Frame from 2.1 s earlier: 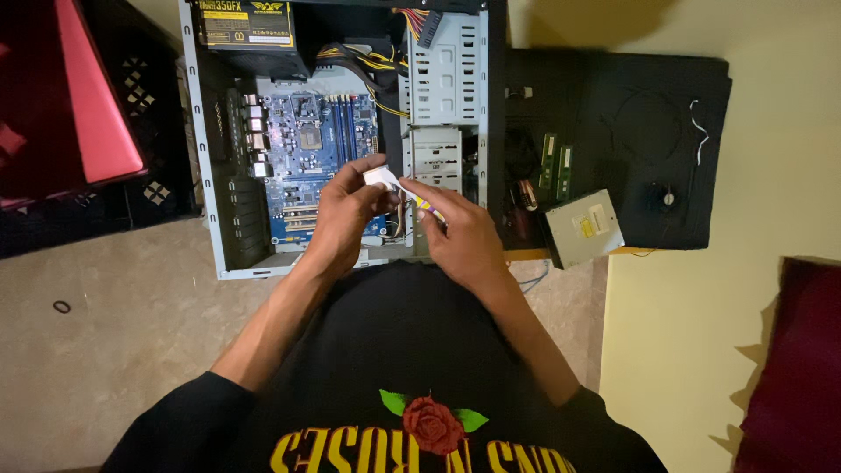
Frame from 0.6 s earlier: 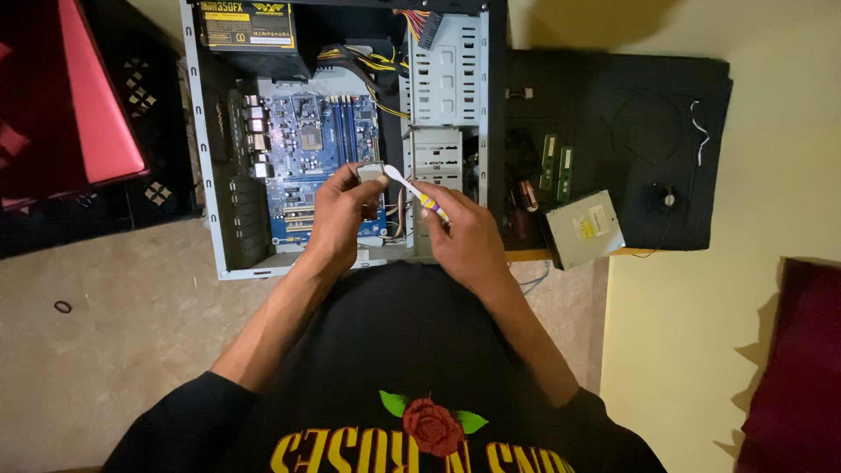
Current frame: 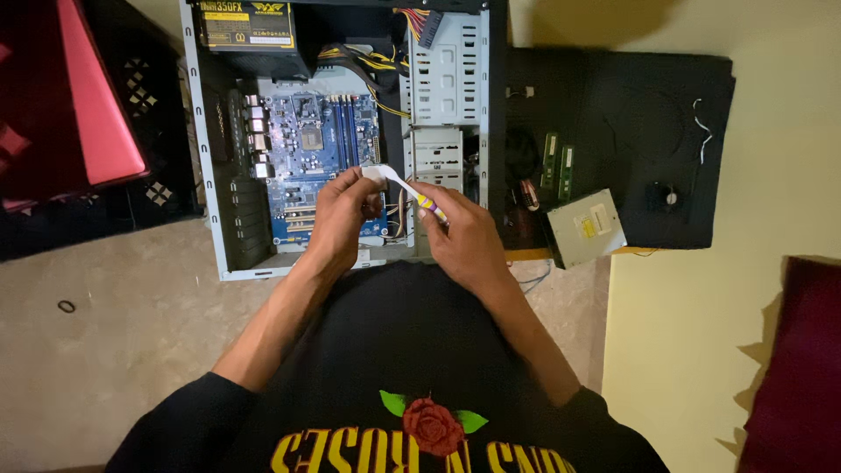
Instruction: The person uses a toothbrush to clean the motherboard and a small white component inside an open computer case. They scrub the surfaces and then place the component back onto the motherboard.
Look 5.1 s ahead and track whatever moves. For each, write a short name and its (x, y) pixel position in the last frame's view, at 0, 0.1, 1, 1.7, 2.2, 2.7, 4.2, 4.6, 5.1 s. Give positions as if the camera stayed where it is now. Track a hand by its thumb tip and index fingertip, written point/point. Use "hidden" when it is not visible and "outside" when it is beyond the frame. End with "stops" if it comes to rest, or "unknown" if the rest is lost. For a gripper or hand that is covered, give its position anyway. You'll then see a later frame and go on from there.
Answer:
white toothbrush with yellow and purple grip: (414, 193) (414, 194) (424, 190) (422, 195) (378, 225) (317, 251) (323, 262) (325, 269) (341, 250)
small square silver-white CPU chip: (372, 175) (372, 177) (394, 183) (383, 181) (342, 206) (291, 216) (298, 233) (295, 247) (316, 228)
left hand: (381, 181)/(383, 183) (380, 182)/(382, 184) (400, 197)/(396, 163) (389, 201)/(385, 163) (346, 224)/(341, 184) (292, 238)/(290, 195) (301, 253)/(303, 210) (298, 269)/(297, 220) (320, 248)/(315, 205)
right hand: (423, 209)/(409, 182) (421, 209)/(411, 182) (432, 203)/(421, 181) (430, 209)/(417, 189) (378, 236)/(370, 216) (323, 263)/(308, 243) (324, 271)/(313, 253) (327, 278)/(318, 257) (349, 265)/(334, 245)

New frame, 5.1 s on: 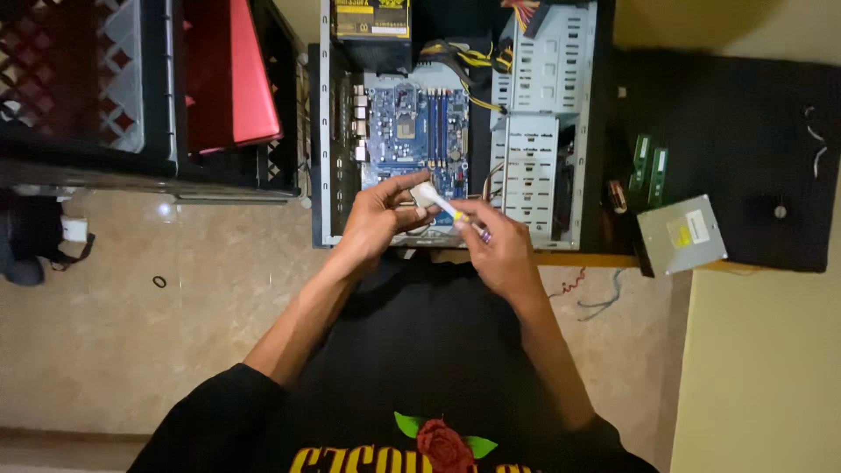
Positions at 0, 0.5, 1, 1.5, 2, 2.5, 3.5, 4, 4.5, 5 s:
white toothbrush with yellow and purple grip: (453, 212) (465, 183) (452, 175) (453, 174) (456, 176) (462, 179) (459, 147) (433, 120) (423, 116) (417, 121)
small square silver-white CPU chip: (424, 194) (431, 172) (422, 165) (422, 163) (428, 165) (425, 159) (426, 169) (414, 135) (410, 127) (408, 129)
left hand: (427, 213)/(425, 173) (433, 189)/(429, 153) (426, 182)/(424, 147) (424, 180)/(425, 145) (430, 183)/(429, 146) (427, 178)/(424, 142) (399, 177)/(402, 133) (352, 140)/(323, 112) (360, 137)/(324, 106) (361, 139)/(323, 108)
right hand: (459, 227)/(447, 206) (471, 197)/(460, 180) (461, 186)/(448, 171) (459, 188)/(449, 173) (457, 186)/(447, 169) (467, 189)/(456, 174) (437, 168)/(440, 157) (416, 133)/(419, 127) (414, 127)/(415, 118) (409, 142)/(410, 121)

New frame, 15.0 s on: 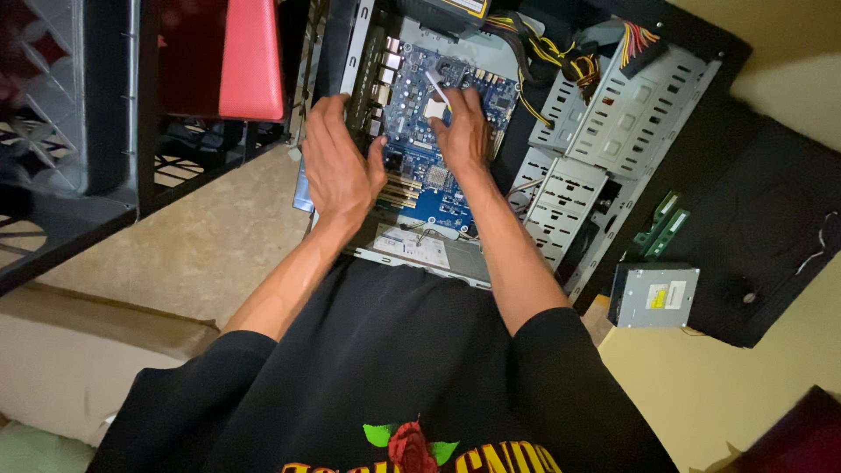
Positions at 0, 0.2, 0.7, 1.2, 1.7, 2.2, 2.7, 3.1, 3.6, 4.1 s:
white toothbrush with yellow and purple grip: (445, 100) (446, 101) (443, 102) (441, 99) (456, 101) (465, 98) (461, 101) (462, 95) (457, 101) (443, 106)
right hand: (429, 123)/(434, 99) (428, 120)/(435, 99) (426, 121)/(431, 98) (434, 125)/(435, 101) (434, 117)/(436, 104) (440, 109)/(442, 99) (442, 113)/(440, 99) (440, 108)/(437, 94) (442, 110)/(440, 97) (433, 126)/(438, 103)

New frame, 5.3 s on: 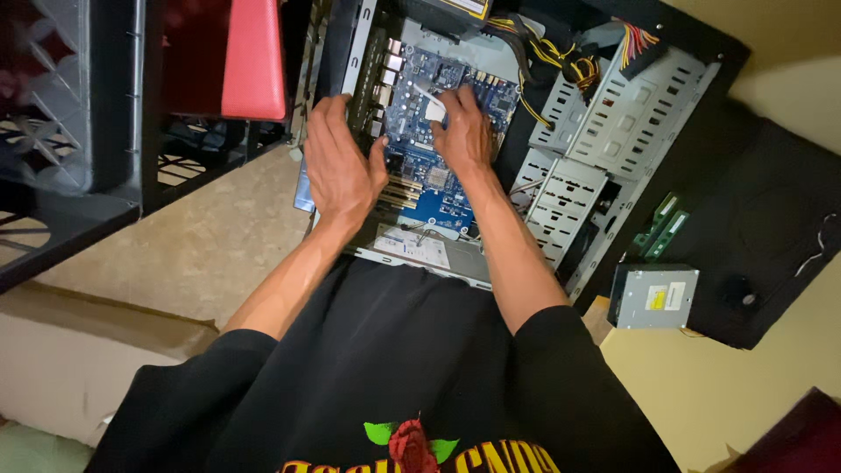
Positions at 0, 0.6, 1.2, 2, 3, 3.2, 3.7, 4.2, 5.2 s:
white toothbrush with yellow and purple grip: (438, 102) (431, 103) (444, 103) (602, 230) (652, 216) (652, 206) hidden hidden hidden
small square silver-white CPU chip: (435, 110) (433, 111) (434, 110) (450, 100) (441, 101) stops
left hand: (380, 137)/(343, 95) (379, 136)/(343, 95) (384, 140)/(345, 97) (429, 148)/(426, 125) (425, 115)/(425, 103) (427, 119)/(422, 87) (424, 139)/(423, 104) (430, 148)/(422, 101) (423, 128)/(421, 89)
right hand: (433, 122)/(440, 101) (432, 114)/(433, 100) (427, 120)/(441, 103) (591, 210)/(609, 211) (629, 191)/(645, 190) (628, 185)/(650, 176) (627, 187)/(639, 186) (629, 191)/(636, 196) (629, 189)/(640, 189)

